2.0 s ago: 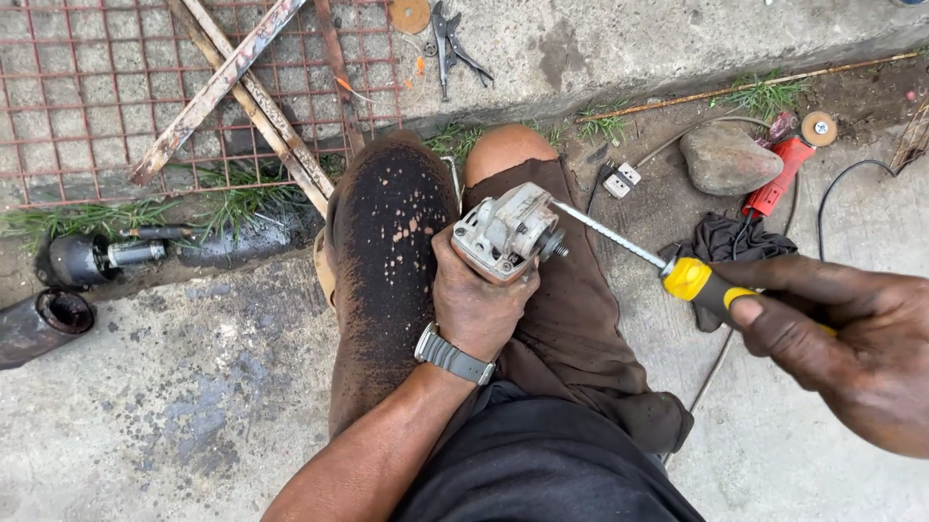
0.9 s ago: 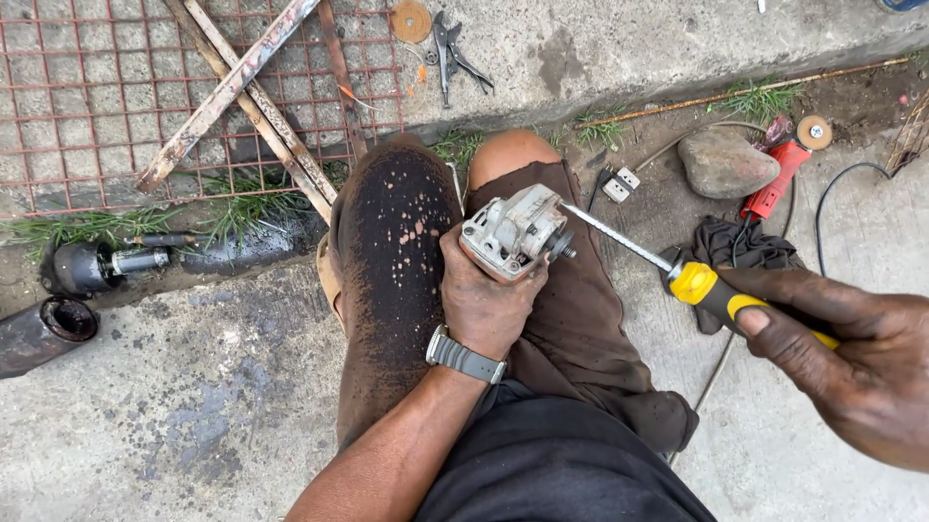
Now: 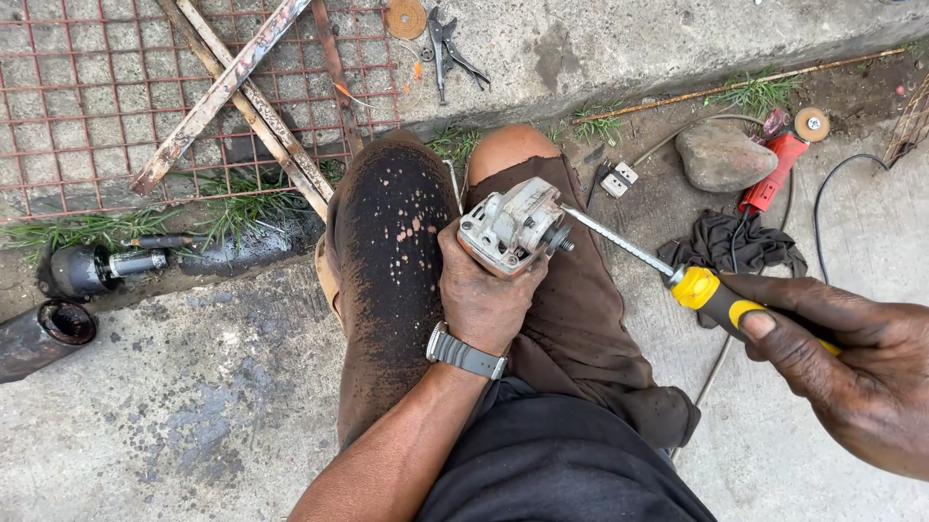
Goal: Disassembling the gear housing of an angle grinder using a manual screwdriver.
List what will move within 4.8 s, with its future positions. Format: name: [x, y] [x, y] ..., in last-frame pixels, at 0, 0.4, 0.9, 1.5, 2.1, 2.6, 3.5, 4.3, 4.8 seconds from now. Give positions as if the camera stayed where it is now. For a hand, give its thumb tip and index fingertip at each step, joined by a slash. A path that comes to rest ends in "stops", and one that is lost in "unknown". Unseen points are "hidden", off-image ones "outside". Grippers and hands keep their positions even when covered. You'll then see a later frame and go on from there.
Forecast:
orange angle grinder with metal gear housing: [512, 229] [511, 229] [512, 229] [501, 229] [513, 239] [507, 247] [486, 240] [473, 237] [490, 241]
screwdriver with yellow and black handle: [721, 302] [715, 294] [720, 288] [705, 262] [703, 305] [701, 309] [687, 269] [663, 233] [708, 239]
removable metal screwdriver shaft: [618, 239] [615, 230] [617, 227] [600, 217] [612, 244] [603, 248] [579, 220] [564, 206] [591, 211]
left hand: [543, 260]/[477, 217] [543, 261]/[478, 217] [538, 261]/[475, 220] [537, 268]/[475, 225] [541, 288]/[489, 220] [540, 289]/[483, 230] [526, 279]/[464, 231] [514, 274]/[449, 229] [526, 277]/[469, 231]
right hand: [757, 328]/[729, 293] [753, 316]/[726, 283] [761, 295]/[727, 272] [735, 278]/[713, 244] [737, 319]/[709, 294] [726, 336]/[709, 294] [713, 289]/[692, 238] [701, 259]/[673, 213] [719, 255]/[733, 189]

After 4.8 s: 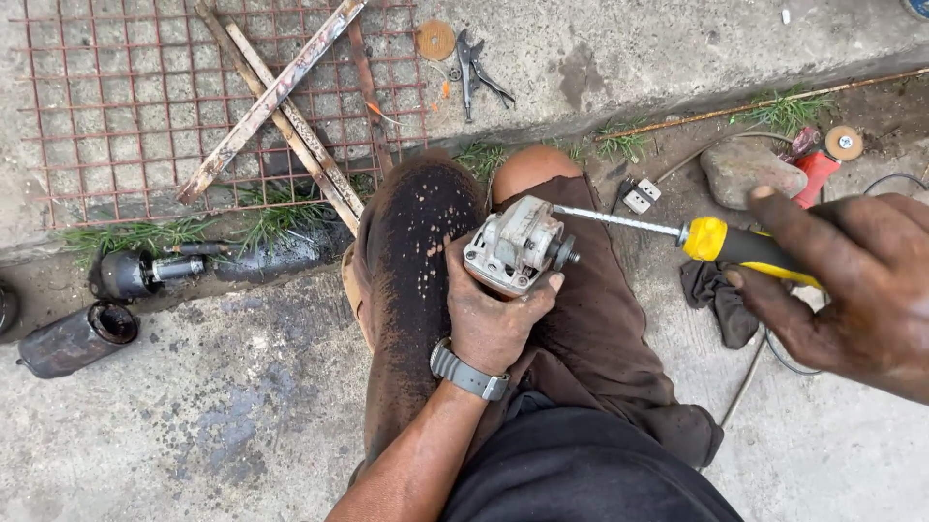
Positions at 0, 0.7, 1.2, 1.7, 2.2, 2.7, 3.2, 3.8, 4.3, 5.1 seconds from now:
orange angle grinder with metal gear housing: [517, 248] [519, 240] [520, 242] [494, 271] [484, 258] [485, 253] [487, 253] [494, 250] [473, 244] [467, 253]
screwdriver with yellow and black handle: [737, 248] [726, 253] [716, 248] [639, 347] [611, 355] [597, 345] [597, 340] [614, 332] [651, 334] [610, 311]
removable metal screwdriver shaft: [617, 219] [615, 221] [613, 224] [560, 276] [537, 272] [529, 257] [529, 257] [541, 253] [591, 238] [563, 232]
left hand: [552, 284]/[496, 238] [551, 277]/[496, 230] [551, 279]/[497, 231] [503, 283]/[450, 212] [479, 250]/[445, 198] [482, 243]/[445, 191] [483, 242]/[446, 190] [499, 242]/[453, 191] [463, 215]/[432, 175] [475, 236]/[428, 195]
right hand: [749, 264]/[763, 198] [746, 271]/[767, 241] [734, 289]/[757, 246] [652, 380]/[644, 343] [634, 367]/[609, 342] [623, 346]/[594, 332] [623, 339]/[594, 329] [644, 332]/[619, 316] [682, 336]/[656, 312] [632, 317]/[609, 295]

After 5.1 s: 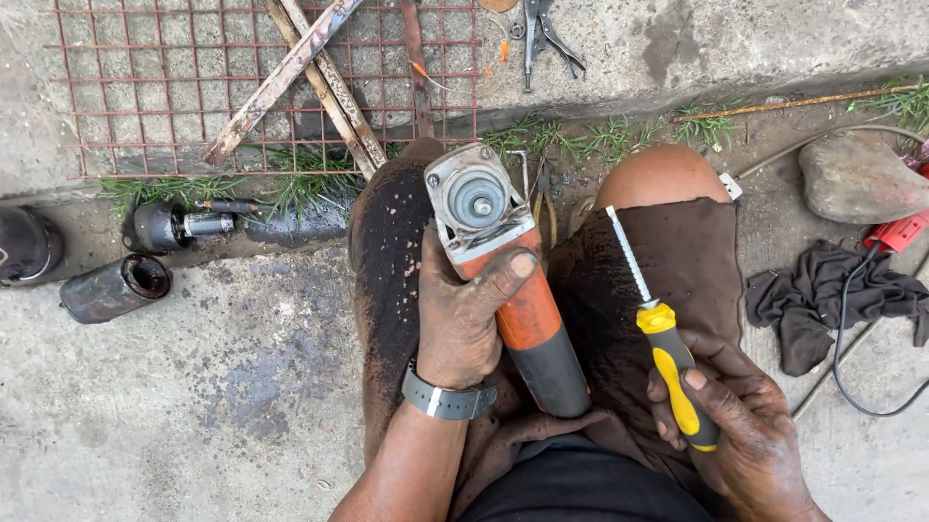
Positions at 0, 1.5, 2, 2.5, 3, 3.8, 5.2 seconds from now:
orange angle grinder with metal gear housing: [511, 283] [513, 269] [513, 270] [523, 262] stops
screwdriver with yellow and black handle: [671, 360] [667, 356] [670, 365] [705, 318] [683, 339] [641, 354] [644, 357]
removable metal screwdriver shaft: [629, 255] [578, 273] [586, 278] [607, 254] [596, 259] [580, 259] [583, 267]
left hand: [523, 268]/[475, 206] [551, 278]/[459, 191] [554, 278]/[452, 192] [560, 267]/[455, 186] [554, 258]/[461, 178] [554, 254]/[456, 176] [558, 250]/[463, 177]
right hand: [698, 375]/[672, 338] [696, 409]/[682, 347] [694, 420]/[688, 355] [742, 360]/[713, 310] [708, 375]/[685, 327] [653, 391]/[646, 338] [658, 393]/[649, 343]

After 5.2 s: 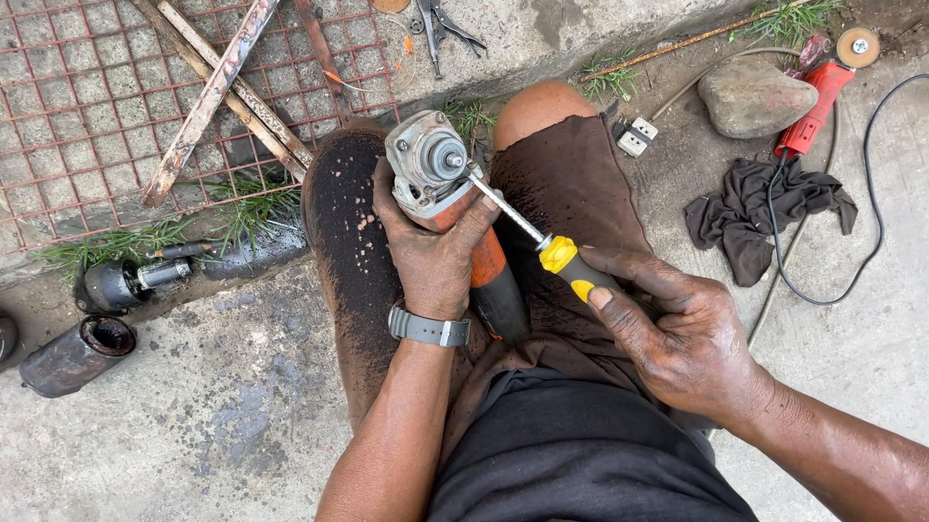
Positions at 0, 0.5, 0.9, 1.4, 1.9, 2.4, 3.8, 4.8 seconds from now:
orange angle grinder with metal gear housing: [457, 220] [462, 218] [471, 209] [470, 208] [469, 208] [468, 208] [475, 209] [489, 203]
screwdriver with yellow and black handle: [581, 276] [606, 246] [611, 193] [602, 175] [600, 175] [627, 220] [607, 170] [673, 225]
removable metal screwdriver shaft: [508, 209] [519, 194] [526, 171] [519, 166] [523, 167] [539, 181] [531, 159] [580, 178]
left hand: [488, 205]/[388, 160] [497, 203]/[405, 159] [507, 207]/[429, 159] [503, 209]/[434, 169] [501, 202]/[426, 163] [504, 204]/[425, 154] [509, 203]/[443, 170] [524, 220]/[431, 166]
right hand: [599, 304]/[582, 262] [639, 264]/[615, 232] [645, 200]/[624, 197] [657, 191]/[632, 164] [659, 203]/[622, 166] [662, 237]/[642, 214] [653, 170]/[637, 170] [697, 244]/[686, 217]

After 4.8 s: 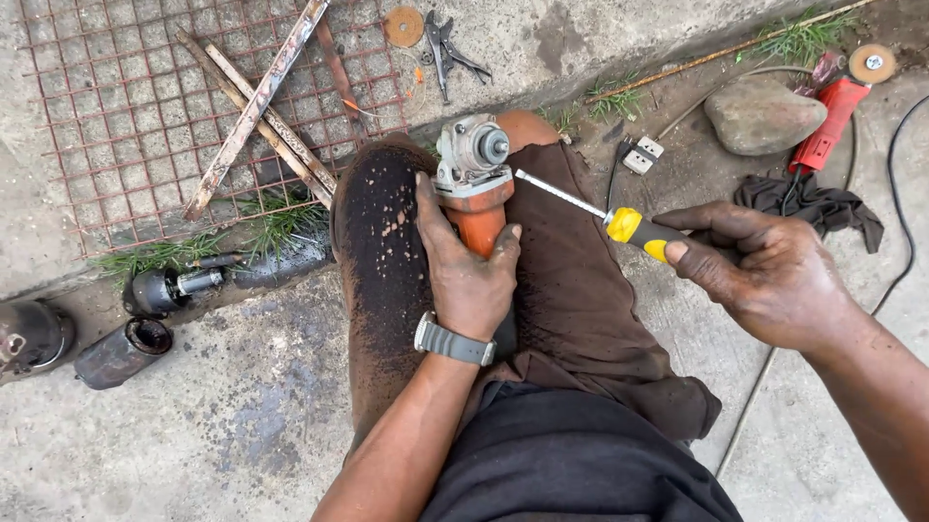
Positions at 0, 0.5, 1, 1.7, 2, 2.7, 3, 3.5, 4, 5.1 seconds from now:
screwdriver with yellow and black handle: [650, 238] [640, 229] [634, 228] [631, 230] [634, 220] [648, 203] [655, 207] [645, 210] [657, 241] [558, 348]
removable metal screwdriver shaft: [562, 194] [557, 185] [550, 187] [547, 188] [549, 184] [556, 179] [563, 175] [555, 177] [554, 202] [494, 309]
left hand: [512, 234]/[423, 184] [514, 223]/[419, 175] [514, 226]/[423, 175] [514, 227]/[424, 177] [515, 228]/[426, 177] [520, 231]/[434, 179] [519, 231]/[431, 177] [519, 229]/[431, 176] [519, 266]/[452, 212] [481, 296]/[509, 291]
right hand: [672, 256]/[663, 230] [659, 254]/[655, 226] [656, 252]/[653, 222] [650, 255]/[653, 220] [661, 241]/[666, 206] [682, 220]/[675, 178] [688, 229]/[675, 187] [678, 230]/[662, 191] [665, 274]/[670, 232] [531, 345]/[529, 332]

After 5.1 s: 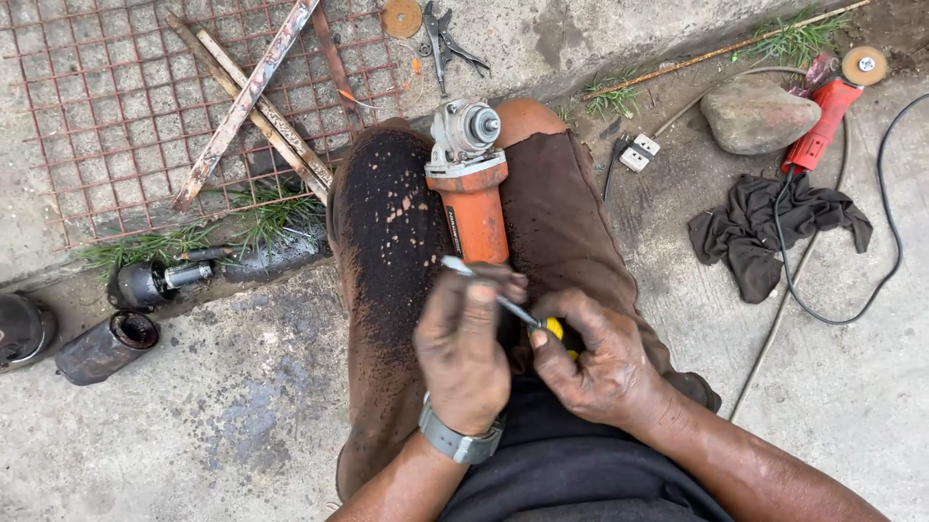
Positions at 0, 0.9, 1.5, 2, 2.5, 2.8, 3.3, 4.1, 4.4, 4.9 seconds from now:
screwdriver with yellow and black handle: [557, 335] [578, 329] [584, 318] [554, 318] [594, 310] [589, 317] [583, 323] [524, 332] [564, 321] [556, 323]
removable metal screwdriver shaft: [493, 294] [420, 325] [502, 305] [507, 313] [487, 302] [491, 306] [500, 312] [506, 323] [481, 306] [489, 312]
left hand: [480, 280]/[508, 276] [492, 340]/[504, 306] [464, 319]/[455, 295] [475, 328]/[471, 312] [418, 305]/[421, 298] [426, 311]/[426, 299] [437, 326]/[437, 306] [476, 329]/[468, 328] [425, 297]/[418, 308] [431, 316]/[421, 317]
right hand: [530, 332]/[528, 319] [551, 333]/[558, 310] [560, 321]/[565, 304] [533, 349]/[530, 283] [577, 334]/[569, 285] [566, 343]/[553, 292] [555, 320]/[564, 313] [509, 333]/[527, 327] [556, 330]/[545, 296] [556, 346]/[539, 298]

